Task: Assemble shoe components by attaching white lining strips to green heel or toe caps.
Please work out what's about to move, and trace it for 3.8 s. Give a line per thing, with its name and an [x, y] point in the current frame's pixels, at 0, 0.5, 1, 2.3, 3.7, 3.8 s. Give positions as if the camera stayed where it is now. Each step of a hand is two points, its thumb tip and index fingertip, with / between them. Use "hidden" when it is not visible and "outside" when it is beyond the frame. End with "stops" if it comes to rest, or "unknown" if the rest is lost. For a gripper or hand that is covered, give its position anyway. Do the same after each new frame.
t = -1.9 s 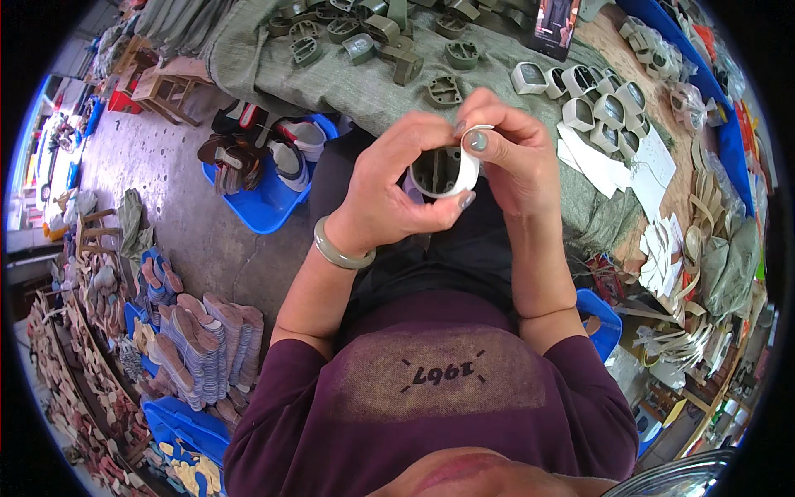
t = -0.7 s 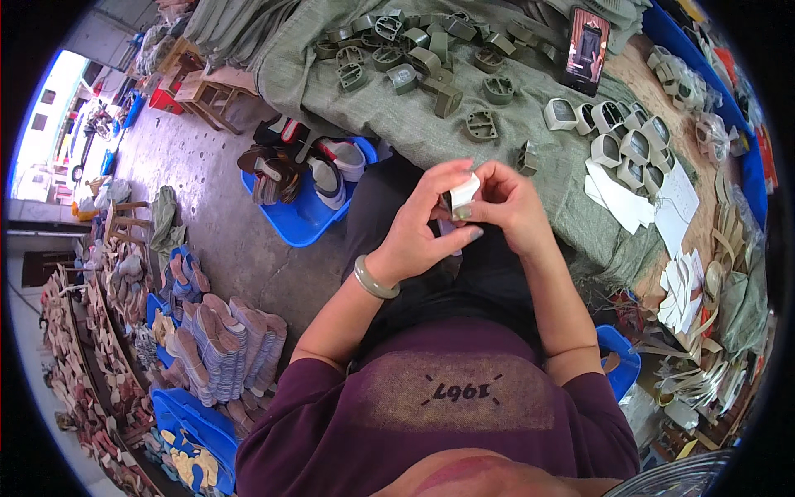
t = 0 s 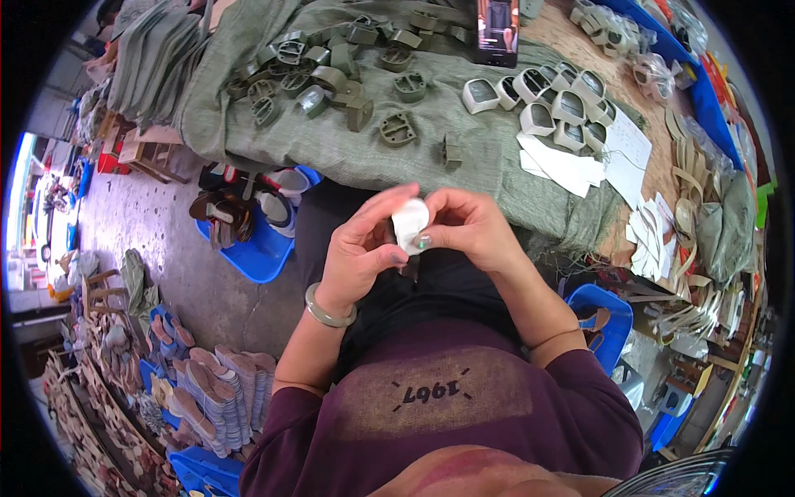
green heel block wrapped in white lining: [411, 225] [482, 123] stops
white lining strip: hidden [540, 151] [564, 171] [567, 188] [486, 172] [483, 172]
left hand: [409, 253]/[400, 193] outside [241, 467]/[270, 478] [433, 96]/[429, 72] [367, 158]/[408, 153] [367, 160]/[408, 158]
right hand: [425, 235]/[429, 222] [543, 146]/[541, 136] [589, 170]/[592, 160] [515, 187]/[538, 159] [450, 169]/[440, 150] [447, 171]/[437, 152]

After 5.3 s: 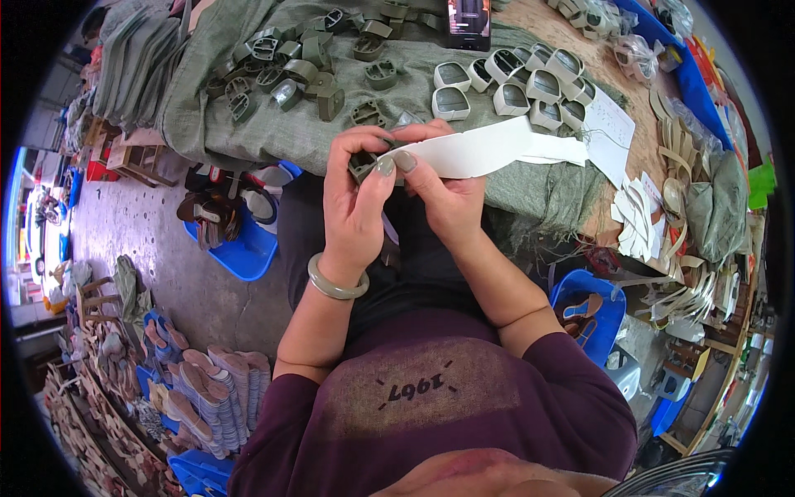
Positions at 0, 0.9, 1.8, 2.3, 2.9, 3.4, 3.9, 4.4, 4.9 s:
green plastic heel block: [369, 164] [362, 177] [324, 178] [336, 176] [380, 196] [397, 189] [415, 187] [423, 180] [430, 183]
white lining strip: [462, 152] [442, 151] [383, 143] [397, 142] [486, 145] [497, 167] [480, 138] [466, 134] [460, 137]
left hand: [384, 166]/[380, 147] [386, 179]/[372, 149] [346, 187]/[301, 129] [364, 191]/[284, 125] [423, 215]/[348, 150] [431, 222]/[368, 150] [441, 218]/[393, 159] [439, 210]/[401, 154] [443, 211]/[414, 156]
right hand: [403, 160]/[399, 142] [410, 197]/[406, 151] [610, 377]/[554, 392] [455, 326]/[435, 304] [435, 203]/[437, 169] [454, 188]/[448, 173] [471, 153]/[454, 154] [467, 138]/[445, 144] [459, 139]/[439, 148]

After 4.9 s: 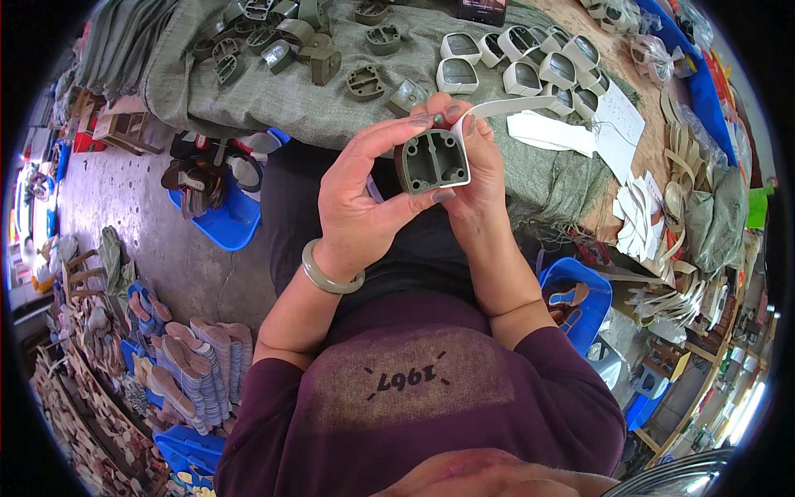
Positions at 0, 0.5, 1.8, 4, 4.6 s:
green plastic heel block: [434, 160] [406, 162] [437, 164] [404, 160] [410, 185]
white lining strip: [472, 113] [480, 145] [470, 138] [422, 165] [434, 179]
left hand: [446, 193]/[418, 129] [421, 199]/[359, 82] [448, 195]/[416, 130] [428, 187]/[419, 140] [444, 192]/[418, 162]
right hand: [470, 114]/[447, 122] [442, 158]/[443, 142] [484, 124]/[461, 117] [424, 155]/[423, 144] [438, 149]/[436, 142]

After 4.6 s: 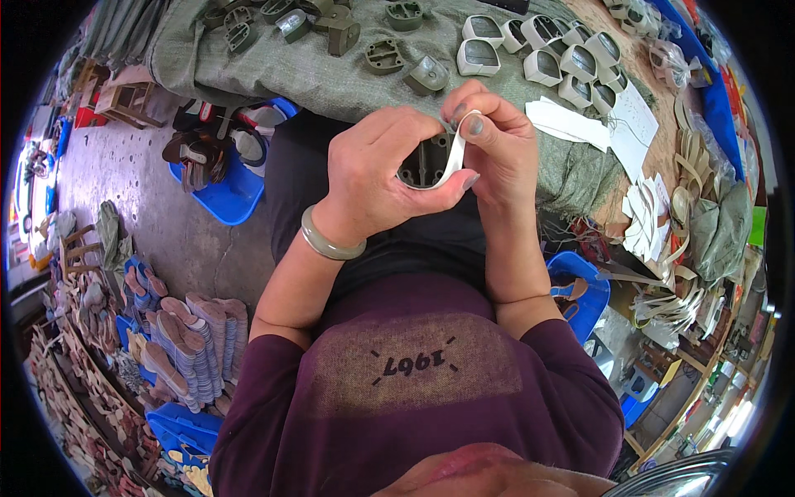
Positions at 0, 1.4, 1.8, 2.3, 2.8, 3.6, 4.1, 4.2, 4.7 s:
green plastic heel block: [429, 159] [430, 122] [408, 122] [417, 151] [596, 129] [586, 115] [587, 114] [587, 113] [615, 149]
white lining strip: [455, 155] [432, 122] [409, 122] [415, 148] [596, 128] [588, 112] [588, 111] [588, 110] [615, 149]
left hand: [463, 170]/[439, 136] [430, 152]/[428, 106] [411, 155]/[400, 106] [390, 164]/[398, 121] [497, 482]/[564, 444] outside outside outside outside
right hand: [460, 125]/[459, 118] [427, 146]/[448, 112] [415, 152]/[426, 132] [437, 186]/[454, 165] [575, 138]/[590, 147] [560, 124]/[579, 131] unknown

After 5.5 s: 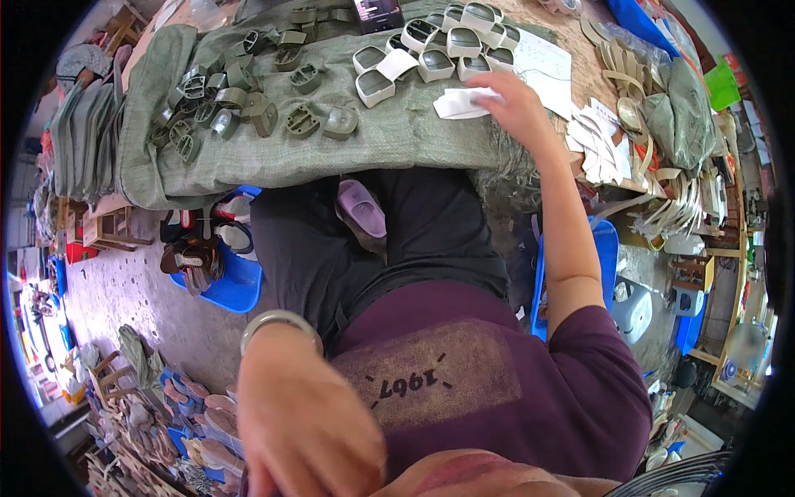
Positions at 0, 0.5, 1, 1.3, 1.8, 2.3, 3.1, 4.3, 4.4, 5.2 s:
white lining strip: [465, 102] [447, 98] [553, 92] [487, 99] [428, 131] [467, 120] [455, 126] [456, 102] [466, 94] [644, 121]
green plastic heel block: hidden hidden hidden hidden hidden hidden [196, 96] [197, 104] [254, 165] [365, 236]
left hand: outside [531, 390]/[562, 390] [512, 166]/[514, 134] [491, 143]/[464, 91] [391, 150]/[417, 148] [186, 132]/[176, 119] [201, 107]/[192, 82] [185, 120]/[178, 101] [257, 161]/[265, 142] [350, 223]/[365, 222]
right hand: [484, 95]/[478, 81] [470, 96]/[464, 87] [563, 92]/[561, 83] [500, 112]/[492, 101] [437, 186]/[405, 91] [422, 119]/[411, 110] [411, 123]/[405, 119] [387, 130]/[374, 114] [425, 104]/[418, 83] [633, 99]/[650, 87]

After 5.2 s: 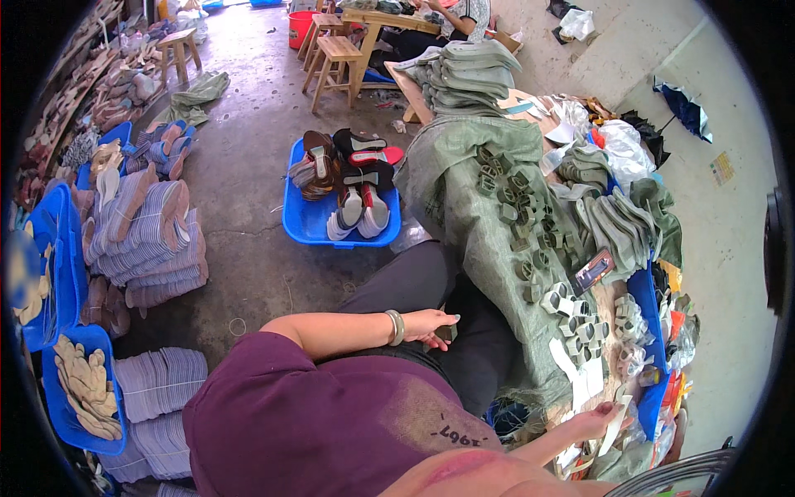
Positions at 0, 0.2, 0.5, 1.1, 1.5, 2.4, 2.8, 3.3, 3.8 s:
white lining strip: [614, 425] [621, 410] [621, 382] [630, 405] [629, 412] [614, 412] [616, 408] [618, 377] [585, 333]
green plastic heel block: [445, 332] [445, 330] [446, 331] [446, 327] [447, 332] [440, 329] [441, 321] [440, 324] [436, 310]
left hand: [456, 318]/[452, 328] [455, 316]/[453, 331] [456, 316]/[454, 332] [455, 311]/[455, 327] [460, 322]/[456, 330] [443, 316]/[451, 322] [443, 308]/[447, 321] [441, 321]/[450, 320] [439, 305]/[442, 307]
right hand: [622, 406]/[631, 412] [624, 391]/[638, 397] [620, 365]/[643, 365] [630, 382]/[649, 384] [629, 391]/[650, 394] [616, 392]/[638, 395] [617, 389]/[639, 392] [616, 354]/[641, 359] [572, 310]/[598, 305]

